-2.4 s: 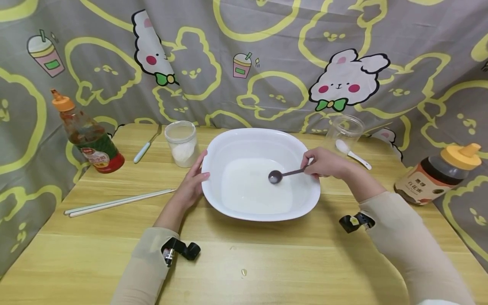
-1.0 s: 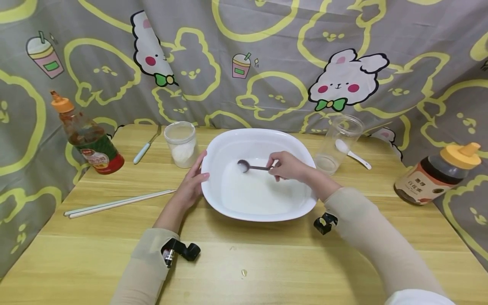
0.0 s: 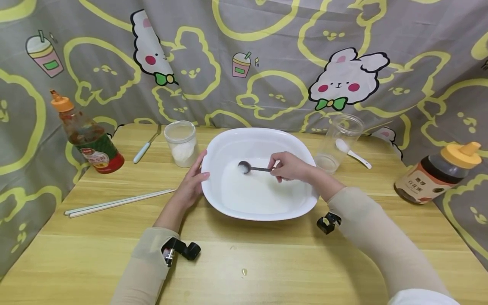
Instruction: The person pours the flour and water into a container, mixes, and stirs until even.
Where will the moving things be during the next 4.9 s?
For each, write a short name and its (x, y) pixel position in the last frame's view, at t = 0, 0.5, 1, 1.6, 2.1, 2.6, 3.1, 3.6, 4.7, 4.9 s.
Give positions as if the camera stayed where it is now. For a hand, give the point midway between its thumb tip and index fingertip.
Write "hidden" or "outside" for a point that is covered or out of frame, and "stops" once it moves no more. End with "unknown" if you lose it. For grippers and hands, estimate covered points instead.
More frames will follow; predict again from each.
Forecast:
dark brown long-handled spoon: (259, 169) (289, 187) (268, 168) (292, 177) (259, 173) (291, 184) (259, 170) (287, 187) (278, 193) (296, 185)
right hand: (273, 173) (303, 182) (282, 170) (304, 176) (273, 176) (305, 180) (273, 174) (302, 184) (294, 190) (311, 181)

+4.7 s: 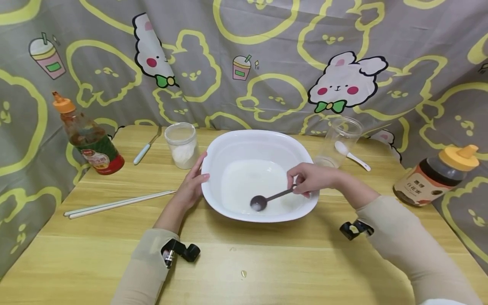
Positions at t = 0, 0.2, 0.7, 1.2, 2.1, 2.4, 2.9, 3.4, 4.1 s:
dark brown long-handled spoon: (278, 195) (295, 186) (266, 166) (267, 198) (260, 170) (260, 191) (291, 172) (254, 177) (293, 172)
right hand: (294, 192) (310, 182) (278, 170) (283, 196) (273, 173) (276, 190) (302, 174) (268, 180) (304, 173)

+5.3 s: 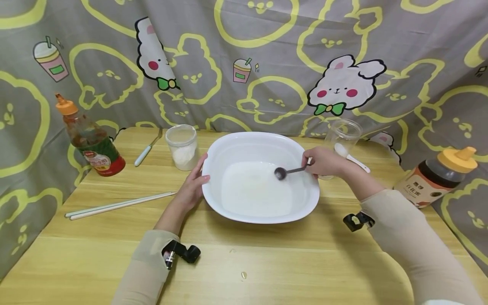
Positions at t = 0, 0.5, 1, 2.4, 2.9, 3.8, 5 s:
dark brown long-handled spoon: (294, 170) (279, 187) (274, 178) (293, 176) (266, 193) (270, 191) (293, 173)
right hand: (305, 172) (294, 185) (287, 181) (304, 178) (283, 191) (287, 189) (303, 175)

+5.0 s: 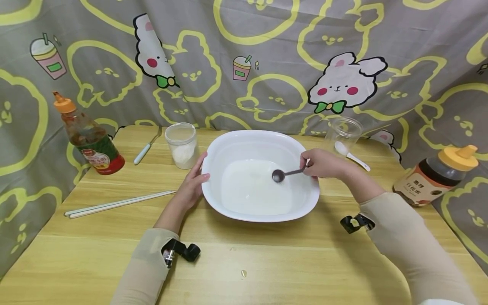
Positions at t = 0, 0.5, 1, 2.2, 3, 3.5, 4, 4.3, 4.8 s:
dark brown long-handled spoon: (293, 172) (262, 191) (293, 170) (290, 168) (290, 194) (273, 168) (276, 171) (289, 162) (310, 152)
right hand: (304, 173) (278, 189) (303, 171) (302, 169) (304, 188) (285, 171) (289, 173) (304, 167) (333, 160)

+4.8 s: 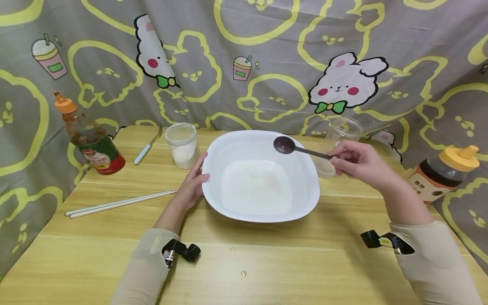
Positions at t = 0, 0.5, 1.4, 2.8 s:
dark brown long-handled spoon: (310, 152) (354, 158) (359, 196) (350, 198)
right hand: (333, 161) (378, 173) (379, 207) (366, 207)

